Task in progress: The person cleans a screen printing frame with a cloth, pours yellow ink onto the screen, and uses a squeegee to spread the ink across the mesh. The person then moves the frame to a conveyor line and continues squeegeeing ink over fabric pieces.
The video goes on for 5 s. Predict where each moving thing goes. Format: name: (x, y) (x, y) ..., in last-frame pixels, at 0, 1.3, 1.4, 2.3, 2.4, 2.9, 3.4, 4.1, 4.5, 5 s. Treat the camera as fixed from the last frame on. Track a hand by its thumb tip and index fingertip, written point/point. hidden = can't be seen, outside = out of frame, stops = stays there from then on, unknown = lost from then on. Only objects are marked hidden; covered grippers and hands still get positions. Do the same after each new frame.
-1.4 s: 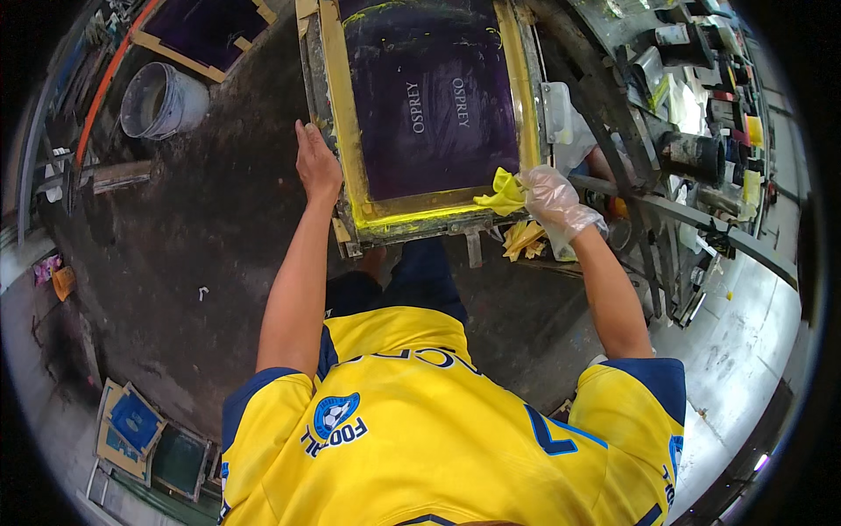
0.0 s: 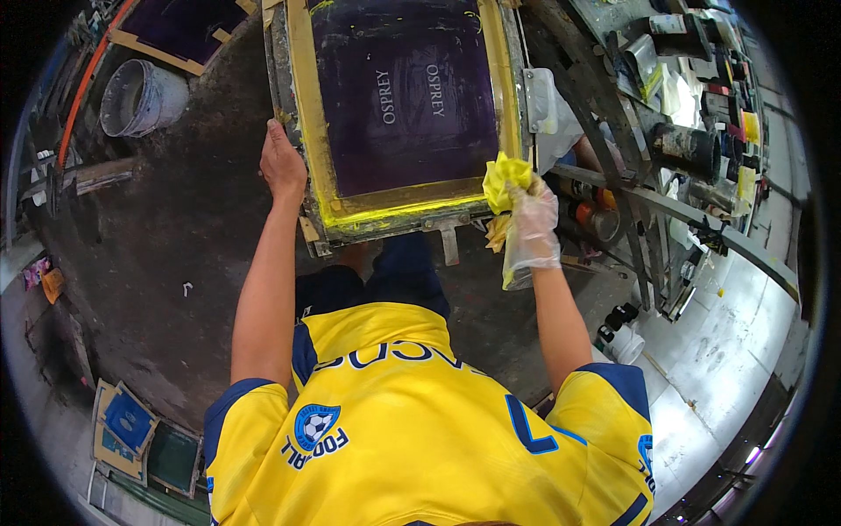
yellow ink-soaked rag: (506, 180) (488, 195) (463, 195) (497, 168) (490, 180) (486, 191) (386, 211) (388, 210) (380, 209) (411, 214)
right hand: (507, 184)/(508, 169) (509, 203)/(497, 188) (483, 201)/(473, 189) (498, 175)/(496, 160) (505, 193)/(498, 173) (510, 197)/(500, 183) (422, 218)/(420, 217) (413, 214)/(414, 211) (399, 203)/(399, 206) (416, 208)/(407, 203)

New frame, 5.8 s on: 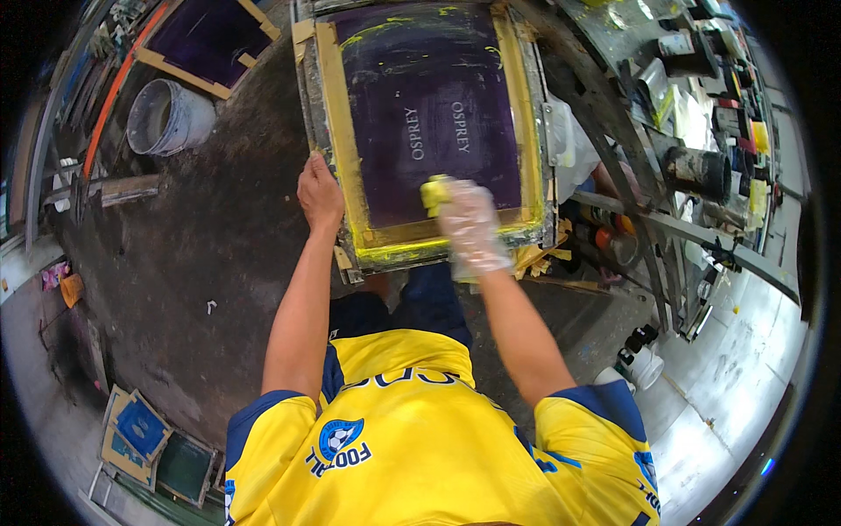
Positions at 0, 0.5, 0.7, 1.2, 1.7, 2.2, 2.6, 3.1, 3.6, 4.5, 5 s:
yellow ink-soaked rag: (435, 195) (473, 205) (507, 205) (562, 290) (558, 248) hidden hidden hidden hidden hidden hidden
white wiping cloth: hidden hidden hidden hidden hidden hidden hidden hidden (685, 92) (412, 157) (417, 133)
left hand: (314, 154)/(315, 157) (312, 150)/(312, 154) (312, 148)/(313, 153) (275, 188)/(286, 181) (287, 287)/(292, 289) (303, 248)/(308, 254) (301, 269)/(303, 275) (345, 326)/(350, 327) (374, 356)/(379, 355) (332, 247)/(320, 229) (337, 245)/(329, 227)
right hand: (444, 193)/(441, 197) (491, 208)/(475, 185) (531, 217)/(520, 187) (564, 295)/(569, 288) (593, 264)/(605, 256) (605, 308)/(587, 315) (650, 289)/(654, 275) (681, 90)/(680, 83) (686, 94)/(686, 86) (438, 173)/(437, 133) (429, 150)/(418, 135)

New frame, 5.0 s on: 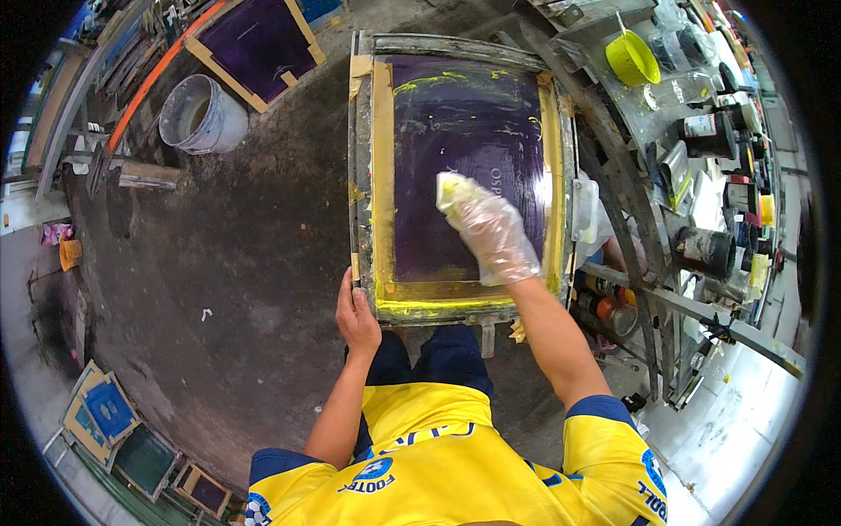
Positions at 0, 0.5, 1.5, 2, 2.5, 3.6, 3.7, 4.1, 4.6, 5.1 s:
white wiping cloth: (452, 192) (522, 155) (496, 90) (563, 181) (507, 182) (466, 208) (486, 153) (478, 145) (444, 203) (598, 262)
left hand: (357, 289)/(349, 269) (356, 290)/(350, 272) (360, 287)/(354, 273) (361, 288)/(353, 273) (333, 273)/(331, 262) (335, 274)/(332, 266) (336, 274)/(333, 266) (336, 275)/(332, 269) (333, 276)/(332, 268) (317, 263)/(305, 246)
right hand: (460, 211)/(453, 194) (512, 178)/(506, 160) (515, 89)/(512, 79) (576, 178)/(575, 170) (528, 186)/(526, 169) (484, 198)/(483, 198) (489, 171)/(494, 175) (478, 175)/(482, 174) (473, 202)/(469, 197) (609, 259)/(599, 240)

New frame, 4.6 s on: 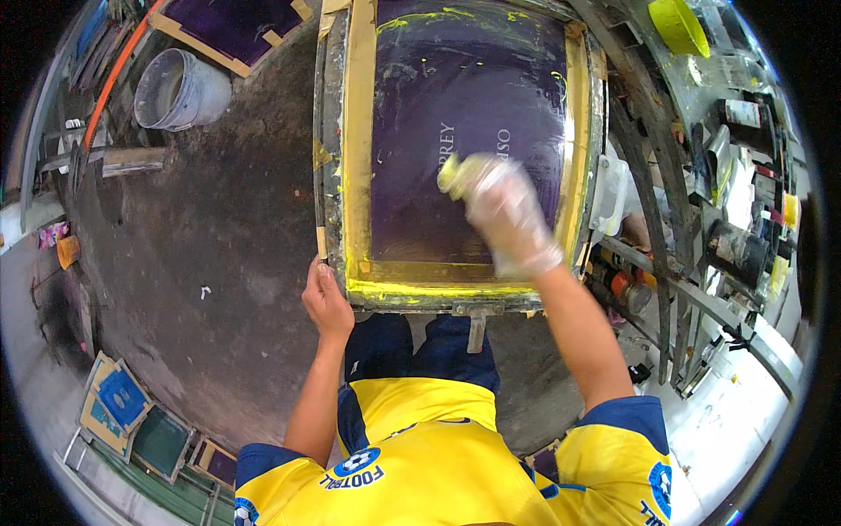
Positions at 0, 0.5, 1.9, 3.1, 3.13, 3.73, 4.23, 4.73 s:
white wiping cloth: (452, 175) (636, 267) hidden (658, 340) (659, 341) (679, 306) (708, 294) (544, 324)
clear plastic glove: hidden hidden (640, 349) (666, 351) (660, 339) (631, 311) (746, 322) (771, 226)
left hand: (321, 265)/(322, 253) (301, 253)/(288, 231) (681, 319)/(679, 310) (683, 330)/(675, 317) (682, 335)/(674, 322) (699, 294)/(693, 285) (729, 282)/(713, 276) (563, 280)/(557, 286)
right hand: (488, 174)/(482, 168) (650, 266)/(639, 238) (683, 362)/(683, 330) (706, 371)/(704, 342) (705, 369)/(703, 340) (664, 365)/(670, 341) (764, 344)/(764, 338) (732, 224)/(730, 221)

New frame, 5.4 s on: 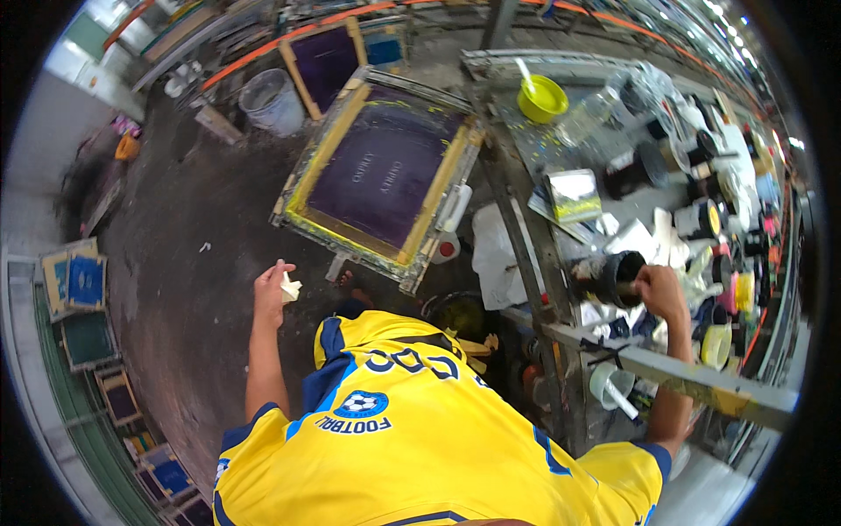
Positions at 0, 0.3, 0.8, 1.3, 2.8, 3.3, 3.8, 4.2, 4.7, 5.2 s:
white wiping cloth: (289, 288) (287, 279) hidden hidden hidden (257, 232) (280, 215) stops
damp pale yellow cloth: (629, 279) (630, 278) (641, 279) (636, 290) (380, 157) (366, 164) (342, 196) (378, 186) (373, 173) (389, 180)
left hand: (282, 262)/(292, 268) (286, 252)/(296, 261) (555, 242)/(553, 232) (626, 259)/(625, 249) (397, 140)/(388, 139) (249, 219)/(257, 215) (270, 211)/(278, 212) stops
right hand: (637, 287)/(639, 283) (651, 279)/(654, 278) (657, 266)/(653, 274) (641, 288)/(639, 289) (582, 371)/(578, 367) (386, 186)/(380, 173) (366, 210)/(350, 198) (389, 204)/(389, 196) (382, 194)/(378, 183) (403, 201)/(398, 191)

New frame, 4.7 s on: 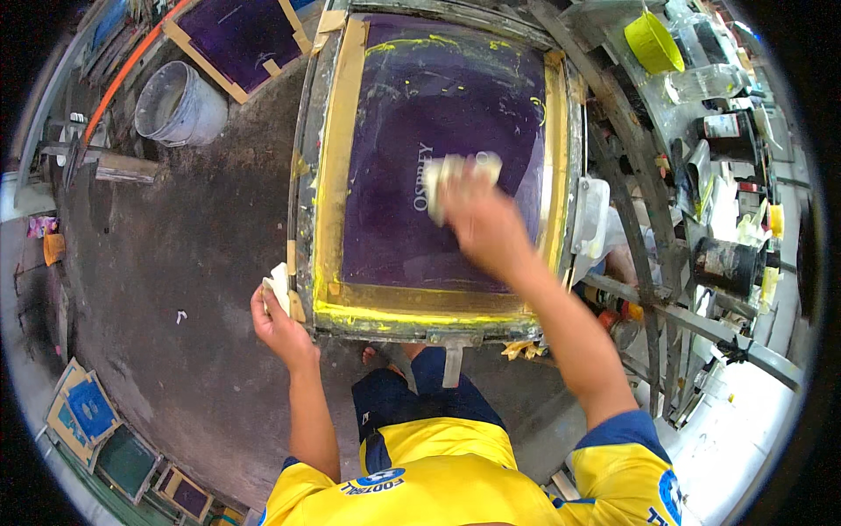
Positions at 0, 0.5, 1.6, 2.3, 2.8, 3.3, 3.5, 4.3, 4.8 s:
damp pale yellow cloth: (451, 181) (486, 189) (405, 64) (376, 122) (365, 166) (403, 62) (435, 95) (461, 93) (535, 86)
left hand: (264, 288)/(272, 278) (266, 292)/(275, 284) (280, 292)/(288, 284) (278, 294)/(285, 288) (276, 294)/(284, 288) (276, 294)/(282, 288) (275, 297)/(281, 291) (266, 297)/(270, 289) (269, 294)/(275, 286)
right hand: (461, 206)/(445, 188) (496, 207)/(481, 192) (409, 111)/(389, 97) (386, 138)/(373, 129) (378, 184)/(354, 182) (399, 83)/(392, 82) (438, 118)/(428, 111) (467, 115)/(447, 102) (533, 105)/(526, 85)

